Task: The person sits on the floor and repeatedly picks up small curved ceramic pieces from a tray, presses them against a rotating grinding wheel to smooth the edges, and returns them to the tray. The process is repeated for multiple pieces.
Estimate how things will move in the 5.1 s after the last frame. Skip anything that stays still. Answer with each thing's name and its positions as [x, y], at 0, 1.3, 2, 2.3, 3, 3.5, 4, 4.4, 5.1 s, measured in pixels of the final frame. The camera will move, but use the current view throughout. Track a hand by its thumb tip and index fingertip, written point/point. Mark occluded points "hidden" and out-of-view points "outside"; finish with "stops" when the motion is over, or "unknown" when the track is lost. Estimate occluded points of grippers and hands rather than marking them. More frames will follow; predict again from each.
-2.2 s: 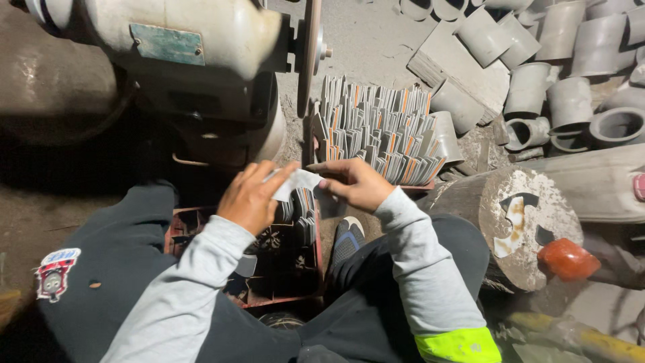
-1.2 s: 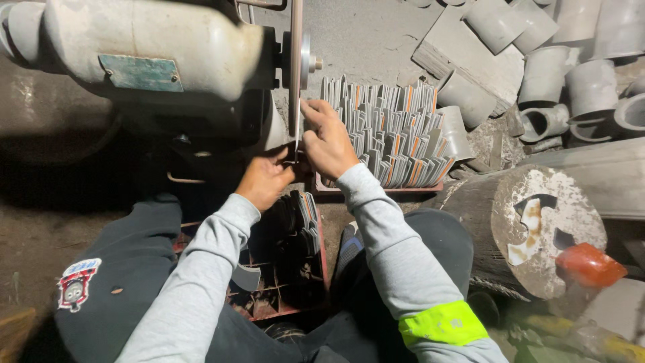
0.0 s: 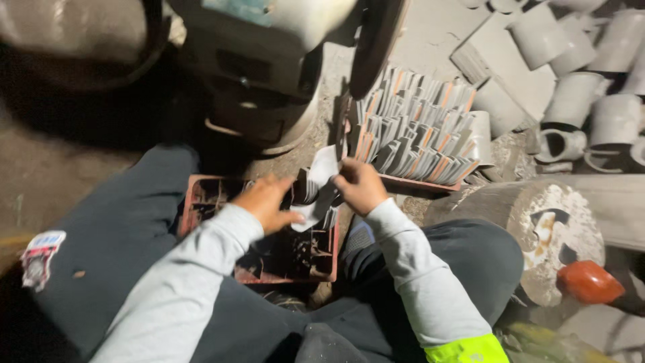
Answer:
light gray curved flat piece: [321, 187] [346, 133] hidden hidden hidden hidden hidden hidden hidden
dark gray curved flat piece: hidden hidden [264, 195] [262, 201] [386, 168] [391, 70] [409, 108] [406, 83] [402, 109]
left hand: [300, 217]/[289, 173] [336, 181]/[336, 164] [256, 231]/[267, 222] [257, 233]/[255, 233] [331, 199]/[326, 162] [337, 132]/[322, 126] [335, 175]/[331, 147] [349, 151]/[351, 140] [342, 179]/[338, 162]
right hand: [335, 180]/[335, 173] [362, 153]/[350, 119] [314, 233]/[316, 223] [311, 228]/[318, 221] [371, 156]/[369, 154] [368, 94]/[361, 61] [375, 145]/[360, 117] [363, 126]/[360, 87] [362, 153]/[353, 111]

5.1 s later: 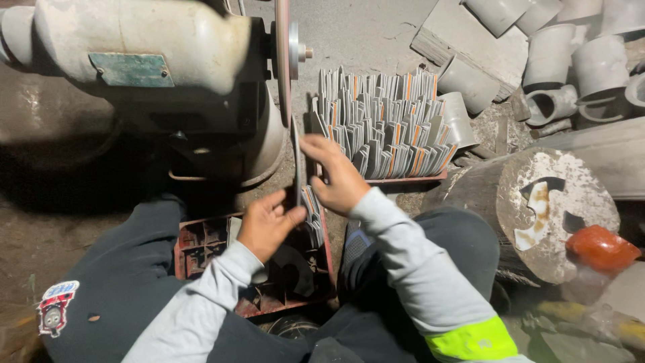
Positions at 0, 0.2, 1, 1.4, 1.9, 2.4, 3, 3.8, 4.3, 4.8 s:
dark gray curved flat piece: [298, 161] [308, 175] [297, 137] [292, 131] [293, 163] [296, 141] [310, 155] [299, 165] [297, 131] [293, 142]
left hand: [303, 209]/[300, 189] [309, 221]/[290, 203] [308, 175]/[311, 154] [299, 166]/[304, 151] [300, 215]/[270, 162] [303, 178]/[307, 156] [303, 204]/[293, 166] [295, 213]/[294, 184] [301, 165]/[302, 150] [298, 183]/[304, 170]
right hand: [319, 177]/[299, 138] [320, 215]/[312, 171] [312, 134]/[299, 103] [312, 131]/[298, 98] [332, 169]/[314, 148] [312, 139]/[298, 106] [320, 140]/[316, 139] [329, 170]/[304, 148] [315, 131]/[301, 96] [309, 148]/[298, 115]

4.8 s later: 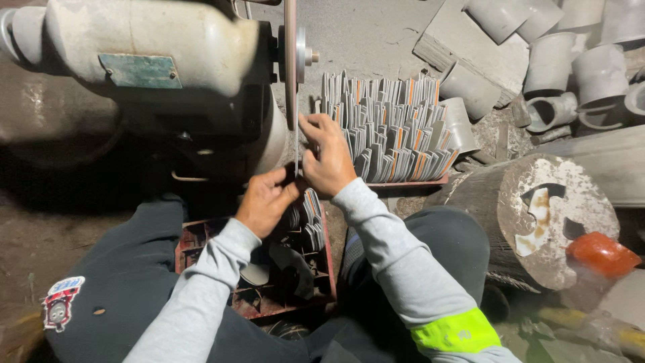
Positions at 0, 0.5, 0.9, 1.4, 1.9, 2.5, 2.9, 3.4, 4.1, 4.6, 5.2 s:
dark gray curved flat piece: [297, 146] [308, 145] [298, 120] [316, 191] [304, 196] [303, 134] [300, 168] [304, 156] [297, 166] [305, 167] [321, 155]
left hand: [301, 188]/[308, 174] [305, 198]/[301, 169] [300, 153]/[302, 144] [318, 242]/[308, 219] [307, 222]/[299, 168] [309, 162]/[316, 147] [310, 201]/[301, 171] [315, 184]/[317, 161] [303, 202]/[293, 171] [307, 206]/[297, 168] [322, 213]/[305, 174]
right hand: [314, 153]/[303, 119] [325, 158]/[310, 134] [313, 120]/[303, 87] [331, 215]/[315, 180] [330, 178]/[324, 165] [323, 130]/[308, 97] [326, 162]/[305, 137] [319, 152]/[306, 124] [326, 167]/[308, 150] [337, 148]/[319, 145] [325, 168]/[334, 158]

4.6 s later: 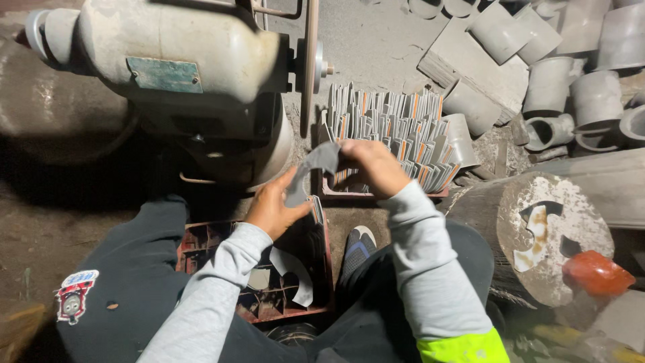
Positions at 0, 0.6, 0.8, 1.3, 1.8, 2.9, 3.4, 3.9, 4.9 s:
dark gray curved flat piece: [310, 167] [326, 156] [321, 146] [307, 142] [305, 183] [313, 189] [318, 194] [314, 194] hidden
beige and white curved flat piece: [258, 278] [258, 278] [258, 278] [258, 278] [258, 278] [258, 278] [258, 278] [258, 278] [244, 235]
left hand: [310, 206]/[301, 168] [324, 213]/[309, 175] [317, 191]/[318, 175] [305, 181]/[311, 167] [276, 217]/[283, 189] [300, 232]/[302, 202] [265, 203]/[265, 192] [279, 213]/[278, 201] [253, 266]/[251, 266]
right hand: [343, 149]/[325, 146] [329, 169]/[338, 159] [325, 153]/[324, 130] [322, 142]/[314, 110] [347, 198]/[323, 175] [318, 209]/[318, 178] [327, 195]/[324, 189] [323, 195]/[319, 187] [306, 254]/[314, 247]

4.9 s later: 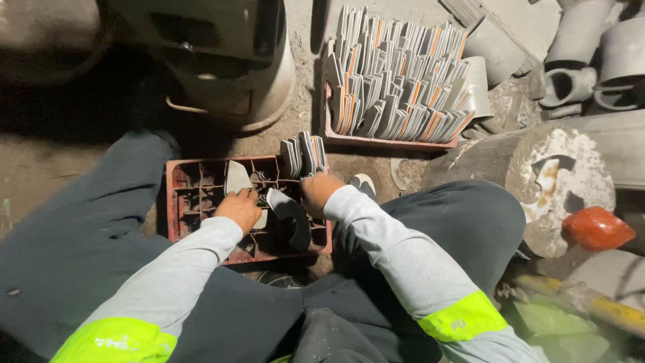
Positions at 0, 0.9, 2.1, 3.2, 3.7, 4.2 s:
beige and white curved flat piece: [239, 184] [361, 164] [375, 35] [344, 57] [356, 1] outside
left hand: [248, 216]/[246, 216] [303, 199]/[313, 202] [307, 151]/[295, 116] [299, 156]/[289, 122] [315, 109]/[322, 103] [310, 108]/[316, 111]
right hand: [304, 204]/[312, 198] [347, 146]/[341, 129] [344, 109]/[331, 81] [338, 120]/[319, 92] [330, 77]/[324, 30] [322, 80]/[317, 30]

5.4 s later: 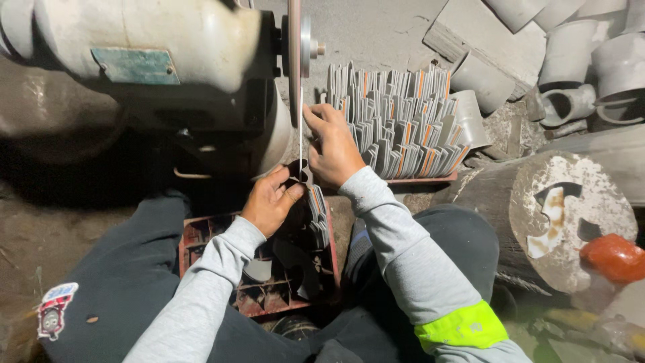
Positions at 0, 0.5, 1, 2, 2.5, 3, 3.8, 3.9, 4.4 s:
beige and white curved flat piece: [301, 136] [300, 156] [310, 141] [310, 178] [312, 141] [302, 113] [307, 166] [318, 174] [302, 133]
left hand: [304, 188]/[310, 173] [305, 206]/[304, 183] [308, 188]/[312, 171] [315, 224]/[296, 205] [314, 195]/[316, 170] [305, 144]/[311, 151] [334, 225]/[318, 209] [318, 217]/[301, 182] [310, 172]/[315, 151]
right hand: [317, 142]/[304, 106] [322, 161]/[305, 130] [324, 155]/[309, 112] [321, 212]/[311, 168] [324, 169]/[313, 132] [317, 129]/[308, 81] [334, 186]/[330, 161] [340, 177]/[337, 152] [324, 134]/[308, 100]

